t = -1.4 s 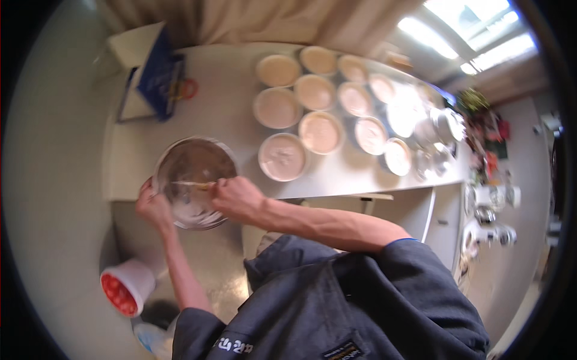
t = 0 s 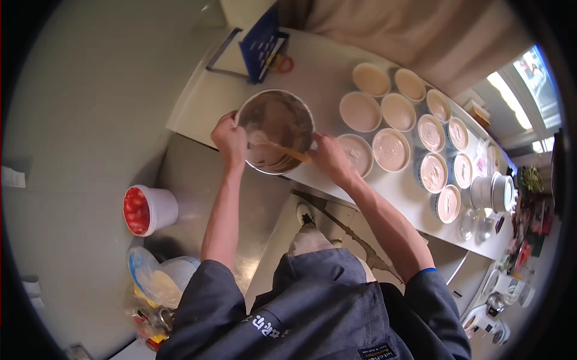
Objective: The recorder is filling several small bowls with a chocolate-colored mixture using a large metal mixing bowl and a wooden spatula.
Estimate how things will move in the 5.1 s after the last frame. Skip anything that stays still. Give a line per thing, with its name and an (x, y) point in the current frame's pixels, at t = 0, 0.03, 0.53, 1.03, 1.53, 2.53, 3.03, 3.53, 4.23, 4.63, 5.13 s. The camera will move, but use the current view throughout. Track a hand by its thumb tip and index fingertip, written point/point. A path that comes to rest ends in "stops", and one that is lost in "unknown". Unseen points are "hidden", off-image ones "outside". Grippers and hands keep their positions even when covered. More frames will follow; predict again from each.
large metal mixing bowl: (275, 131) (273, 133) (278, 137) (321, 118) (386, 105) (426, 81) (424, 82) (443, 93) (447, 92) (434, 65) (410, 59)
wooden-handled spatula: (282, 148) (280, 150) (274, 149) (323, 118) (347, 125) (441, 138) (437, 140) (452, 120) (423, 108) (459, 98) (444, 112)
left hand: (236, 124)/(240, 111) (235, 126)/(239, 113) (239, 127)/(246, 119) (279, 100)/(290, 93) (359, 81)/(367, 78) (404, 56)/(408, 57) (404, 55)/(407, 56) (424, 64)/(427, 66) (431, 63)/(436, 63) (416, 36)/(421, 31) (391, 29)/(394, 28)
right hand: (306, 152)/(312, 137) (306, 153)/(312, 143) (284, 160)/(287, 160) (336, 144)/(336, 139) (363, 141)/(356, 141) (452, 158)/(451, 149) (446, 164)/(446, 154) (463, 147)/(461, 137) (434, 123)/(426, 120) (468, 121)/(462, 116) (451, 135)/(450, 124)

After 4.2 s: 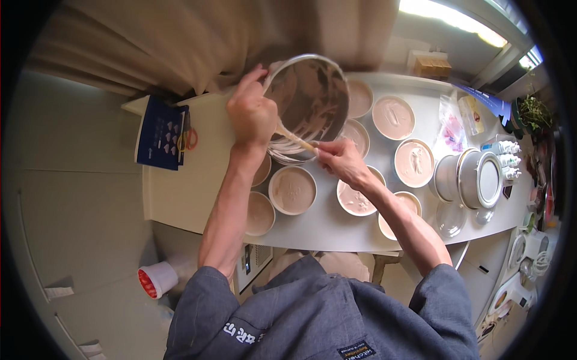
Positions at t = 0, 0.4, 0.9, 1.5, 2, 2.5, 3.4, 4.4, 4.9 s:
large metal mixing bowl: (305, 108) (279, 77) (247, 94) (233, 109) (235, 113) (235, 115) (235, 116) (212, 132) (205, 139)
wooden-handled spatula: (296, 139) (353, 88) (366, 100) (366, 107) (365, 106) (371, 106) (364, 101) (360, 93) (357, 104)
left hand: (254, 92)/(263, 85) (227, 68)/(234, 53) (196, 91)/(202, 82) (183, 111)/(190, 101) (184, 112)/(189, 104) (183, 114)/(189, 104) (182, 118)/(188, 116) (165, 139)/(169, 139) (160, 145)/(164, 134)
right hand: (317, 150)/(309, 148) (379, 116)/(371, 109) (387, 127)/(381, 112) (389, 131)/(382, 116) (390, 132)/(384, 115) (390, 129)/(386, 117) (383, 117)/(383, 113) (374, 97)/(377, 98) (378, 103)/(380, 105)

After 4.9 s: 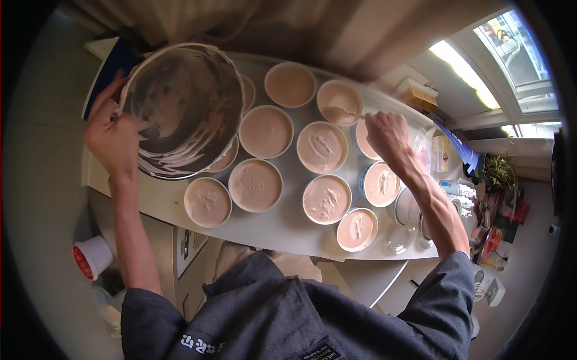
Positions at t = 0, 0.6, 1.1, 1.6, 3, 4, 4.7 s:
large metal mixing bowl: (181, 111) (180, 114) (187, 113) (180, 117) (144, 163) (119, 220) (122, 224)
wooden-handled spatula: (352, 115) (363, 107) (360, 110) (353, 116) (375, 104) (392, 110) (145, 213)
left hand: (122, 106)/(131, 92) (119, 109)/(127, 85) (122, 109)/(130, 82) (117, 115)/(126, 93) (87, 179)/(85, 150) (79, 241)/(74, 228) (90, 227)/(90, 217)
right hand: (374, 122)/(373, 124) (379, 124)/(377, 119) (375, 130)/(375, 126) (372, 126)/(373, 128) (395, 129)/(392, 121) (395, 138)/(391, 130) (181, 231)/(167, 217)

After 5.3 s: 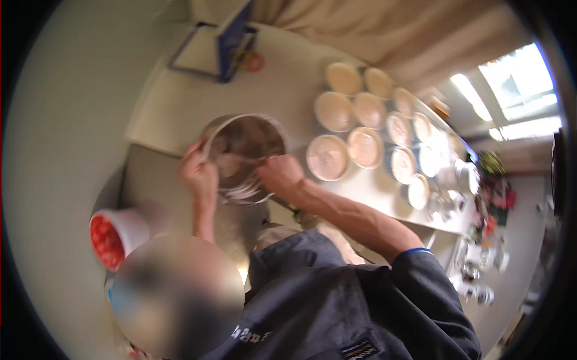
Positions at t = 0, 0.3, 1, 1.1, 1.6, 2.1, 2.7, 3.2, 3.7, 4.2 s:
large metal mixing bowl: (244, 158) (241, 157) (237, 155) (240, 153) (245, 151) (253, 150) (262, 144) (267, 140) (301, 147) (372, 149)
wooden-handled spatula: (250, 160) (262, 141) (243, 162) (236, 168) (243, 167) (259, 170) (273, 167) (284, 166) (339, 174) (431, 209)
left hand: (201, 156)/(206, 155) (201, 158)/(202, 149) (196, 158)/(191, 131) (198, 157)/(194, 129) (204, 154)/(199, 125) (209, 148)/(208, 121) (219, 130)/(222, 106) (226, 123)/(231, 102) (267, 112)/(281, 89) (359, 123)/(371, 92)
right hand: (270, 178)/(272, 181) (274, 165)/(274, 143) (253, 176)/(254, 175) (250, 176)/(252, 177) (264, 185)/(261, 180) (282, 193)/(278, 187) (291, 193)/(287, 187) (301, 192)/(295, 185) (352, 207)/(345, 195) (428, 234)/(432, 226)

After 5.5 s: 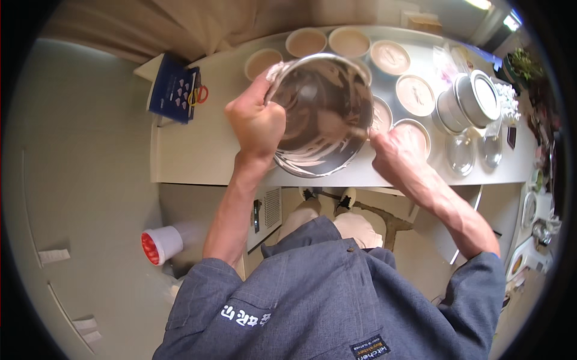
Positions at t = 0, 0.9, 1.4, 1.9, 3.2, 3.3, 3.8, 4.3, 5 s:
large metal mixing bowl: (318, 115) (279, 102) (243, 134) (253, 122) (186, 172) (185, 173) (182, 169) (197, 143) (205, 98)
wooden-handled spatula: (353, 130) (424, 92) (434, 105) (433, 90) (203, 158) (207, 165) (184, 182) (199, 145) (398, 44)
left hand: (263, 100)/(274, 65) (223, 99)/(220, 65) (190, 142)/(179, 110) (203, 132)/(193, 102) (172, 185)/(163, 171) (174, 190)/(163, 177) (172, 190)/(160, 179) (171, 146)/(170, 137) (163, 110)/(154, 84)
right hand: (382, 146)/(378, 134) (441, 131)/(441, 114) (440, 130)/(441, 122) (445, 127)/(442, 117) (209, 166)/(209, 158) (212, 176)/(216, 174) (194, 188)/(198, 191) (218, 155)/(220, 150) (416, 73)/(414, 67)

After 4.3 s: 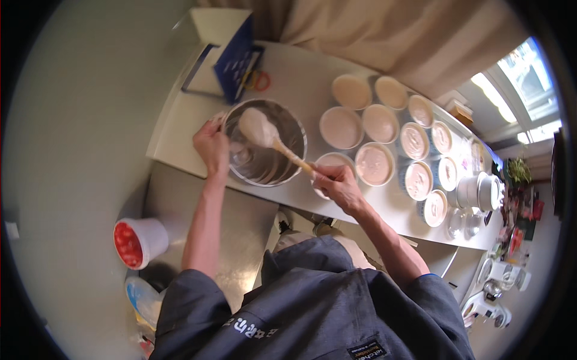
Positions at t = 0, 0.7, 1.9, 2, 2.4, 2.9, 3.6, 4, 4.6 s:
large metal mixing bowl: (263, 142) (318, 102) (315, 130) (305, 132) (264, 158) (249, 159) (245, 156) (247, 158) (238, 151)
wooden-handled spatula: (283, 149) (464, 140) (367, 147) (338, 144) (291, 144) (244, 185) (440, 113) (428, 121) (323, 139)
left hand: (223, 129)/(226, 118) (285, 88)/(275, 44) (268, 114)/(270, 83) (259, 116)/(263, 91) (231, 161)/(230, 136) (215, 175)/(200, 153) (212, 168)/(196, 144) (215, 168)/(203, 142) (203, 163)/(191, 142)
right hand: (313, 174)/(307, 166) (467, 166)/(465, 160) (398, 169)/(390, 168) (367, 167)/(362, 160) (302, 160)/(302, 151) (269, 199)/(263, 197) (446, 141)/(443, 134) (435, 141)/(436, 132) (362, 154)/(354, 145)

